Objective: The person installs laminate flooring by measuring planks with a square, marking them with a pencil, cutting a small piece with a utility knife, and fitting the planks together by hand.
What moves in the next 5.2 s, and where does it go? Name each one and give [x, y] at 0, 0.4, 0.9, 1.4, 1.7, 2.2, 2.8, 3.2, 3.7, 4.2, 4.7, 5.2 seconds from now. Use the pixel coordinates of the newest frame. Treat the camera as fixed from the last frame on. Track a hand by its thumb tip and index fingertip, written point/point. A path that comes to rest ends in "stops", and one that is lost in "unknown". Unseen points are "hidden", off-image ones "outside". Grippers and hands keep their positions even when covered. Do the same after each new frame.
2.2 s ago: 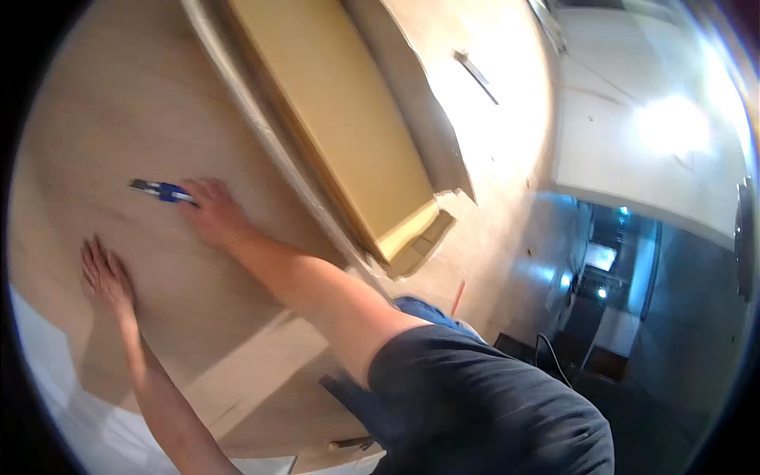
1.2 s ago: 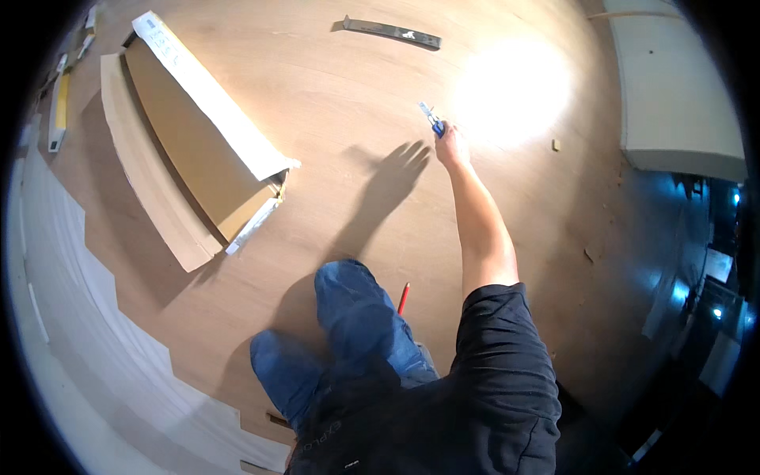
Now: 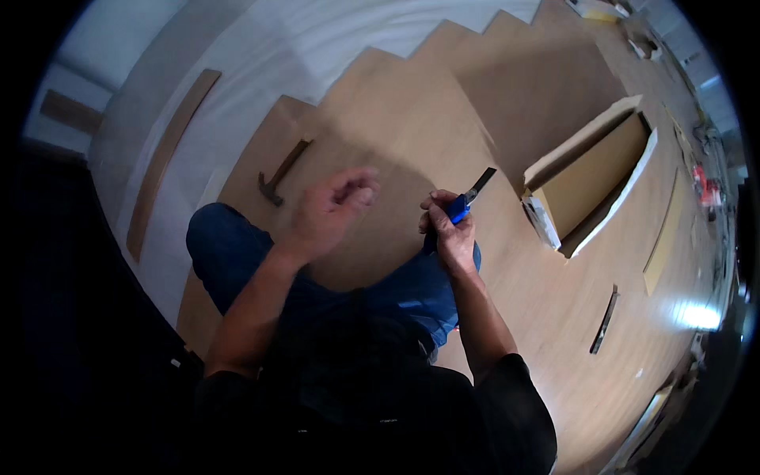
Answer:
blue utility knife: [458, 208] [422, 170] [324, 165] [309, 210] [234, 249] [237, 241] [233, 245] [233, 249] [235, 249] [236, 249] [218, 261] [160, 293]
small wooden spacer piece: hidden [322, 166] [301, 202] [287, 228] [280, 240] [235, 322] [233, 330] [233, 336] [228, 337] [225, 332] [222, 299] [194, 274]
left hand: [365, 196]/[373, 176] [167, 302]/[164, 296] [189, 360]/[190, 364] [245, 291]/[248, 288] [238, 265]/[243, 259] [214, 326]/[217, 326] [213, 332]/[213, 334] [216, 333]/[214, 335] [213, 332]/[211, 331] [208, 329]/[204, 329] [187, 317]/[187, 312] [158, 304]/[152, 296]
right hand: [433, 206]/[432, 196] [407, 170]/[411, 175] [328, 167]/[328, 163] [305, 219]/[307, 220] [234, 260]/[239, 259] [238, 248]/[241, 247] [234, 252]/[238, 250] [235, 256]/[239, 255] [237, 256]/[240, 255] [237, 257]/[241, 256] [212, 260]/[220, 262] [158, 300]/[163, 296]

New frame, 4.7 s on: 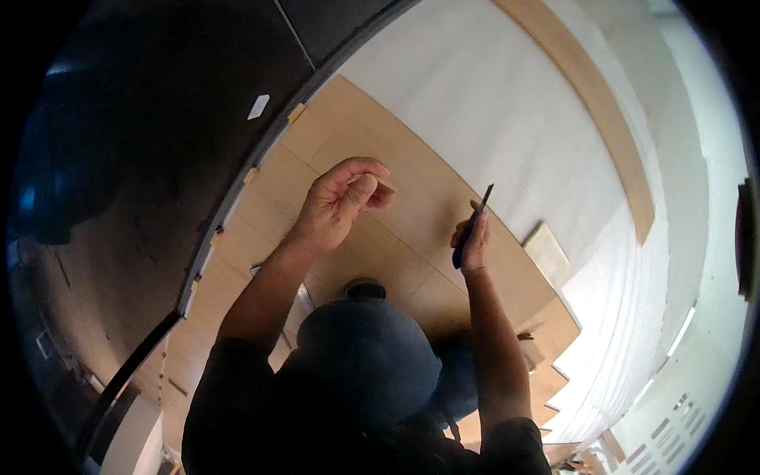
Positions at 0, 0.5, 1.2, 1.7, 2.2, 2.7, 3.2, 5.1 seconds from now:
blue utility knife: [473, 223] [534, 422] [519, 457] [516, 463] [508, 458] [499, 453] [486, 464] [512, 464]
small wooden spacer piece: [385, 185] [530, 414] [512, 463] [505, 472] [494, 470] [488, 463] outside outside
left hand: [367, 180]/[384, 173] [512, 432]/[554, 404] outside/[520, 460] outside/[514, 458] outside outside/[497, 464] outside outside
right hand: [480, 213]/[466, 212] [523, 428]/[521, 408] [504, 463]/[513, 452] [499, 468]/[502, 461] [483, 462]/[498, 454] [479, 458]/[497, 452] outside/[464, 453] [489, 471]/[495, 460]

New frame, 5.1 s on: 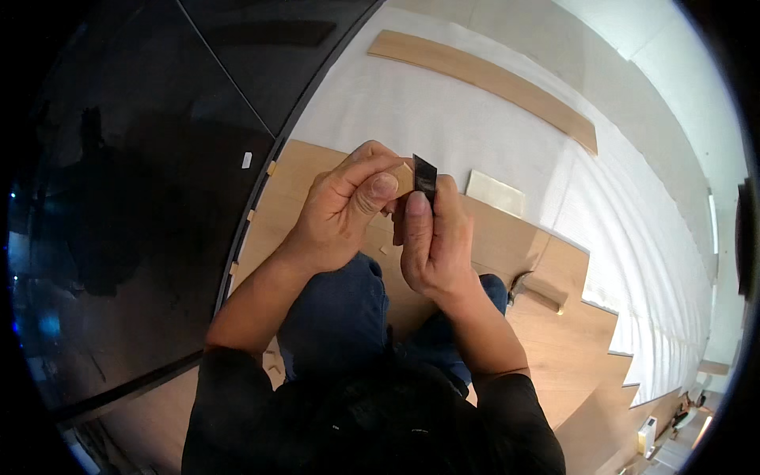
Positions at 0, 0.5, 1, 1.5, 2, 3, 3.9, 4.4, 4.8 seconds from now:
blue utility knife: [426, 188] [432, 201] [422, 205] [379, 208] [363, 204] [404, 241] [452, 259] [456, 269] [456, 268]
small wooden spacer piece: [400, 178] [411, 193] [405, 197] [351, 209] [347, 204] [292, 194] [268, 172] stops
left hand: [384, 187]/[414, 163] [409, 206]/[421, 186] [403, 207]/[410, 193] [292, 144]/[409, 212] [292, 148]/[379, 230] [295, 186]/[299, 189] [269, 171]/[262, 178] stops
right hand: [406, 198]/[407, 191] [407, 210]/[410, 192] [399, 216]/[398, 206] [362, 229]/[357, 223] [353, 236]/[351, 217] [389, 216]/[401, 234] [439, 238]/[440, 252] [442, 243]/[444, 260] [442, 243]/[444, 259]

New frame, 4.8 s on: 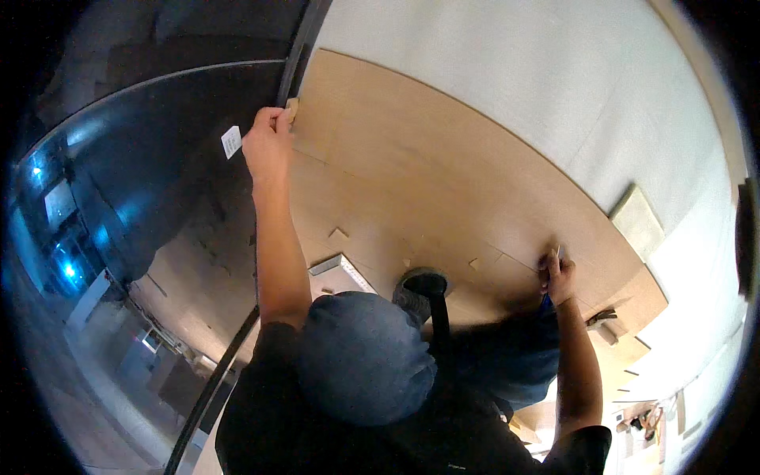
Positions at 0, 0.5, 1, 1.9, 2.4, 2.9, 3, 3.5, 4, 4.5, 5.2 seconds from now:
blue utility knife: [550, 287] [549, 283] [549, 286] [529, 281] stops
left hand: [286, 113]/[282, 117] [286, 110]/[280, 119] [287, 108]/[284, 107] [292, 105]/[299, 84] [291, 104]/[294, 96] [288, 102]/[280, 96] [287, 101]/[279, 97] [289, 101]/[291, 92] [287, 100]/[283, 96] [294, 96]/[291, 93] [294, 95]/[287, 92]
right hand: [550, 250]/[543, 268] [549, 249]/[543, 264] [550, 236]/[540, 254] [583, 309]/[591, 302] [584, 301]/[585, 298] [582, 301]/[583, 298] stops

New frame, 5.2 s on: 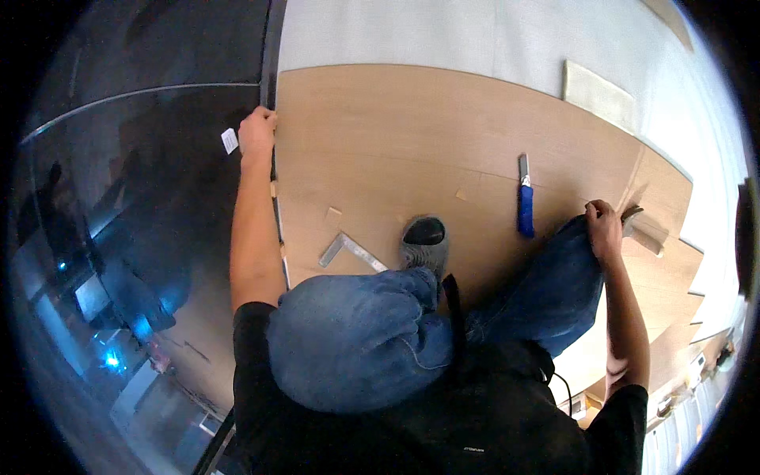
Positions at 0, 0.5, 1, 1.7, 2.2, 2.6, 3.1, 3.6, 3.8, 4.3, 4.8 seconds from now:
blue utility knife: [525, 197] [525, 197] [525, 197] [525, 197] [424, 189] [389, 175] [343, 191] hidden hidden hidden hidden
white tapping block: [600, 96] [600, 96] [600, 96] [600, 96] [600, 96] [596, 92] [668, 198] [611, 336] [617, 328] stops
claw hammer with wooden handle: [640, 233] [640, 233] [640, 233] [640, 233] [640, 233] [640, 233] [640, 233] [640, 233] [640, 233] [644, 212] [657, 265]
left hand: [275, 116]/[270, 117] [270, 120]/[271, 108] [272, 117]/[275, 104] [316, 230]/[307, 209] [381, 246]/[388, 223] [387, 207]/[398, 184] [341, 197]/[337, 177] [492, 79]/[494, 57] [669, 164]/[669, 144] [625, 192]/[631, 164] [646, 233]/[654, 225]
right hand: [592, 205]/[592, 206] [592, 203]/[593, 208] [593, 203]/[593, 206] [592, 178]/[592, 176] [447, 174]/[454, 160] [593, 99]/[604, 72] [665, 213]/[664, 209] [593, 325]/[592, 322] [578, 307]/[586, 316] [584, 313]/[590, 320] [580, 321]/[588, 329]

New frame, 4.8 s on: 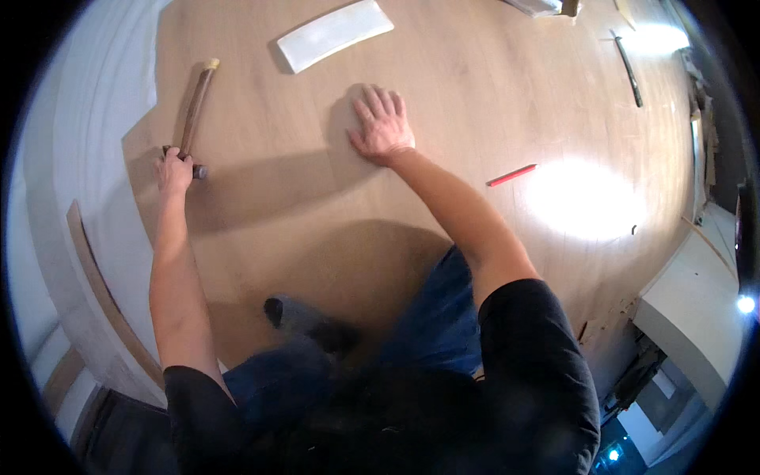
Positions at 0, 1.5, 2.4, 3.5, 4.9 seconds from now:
red pencil: [512, 175] [512, 175] [512, 175] [492, 100] [403, 364]
laminate plank with tan underside: hidden outside outside [363, 40] [275, 195]
left hand: [195, 154]/[183, 148] [354, 138]/[343, 112] [379, 172]/[372, 143] [127, 310]/[130, 273] unknown
right hand: [353, 134]/[359, 100] [499, 37]/[500, 38] [521, 28]/[524, 41] [528, 52]/[495, 45] [386, 264]/[333, 273]

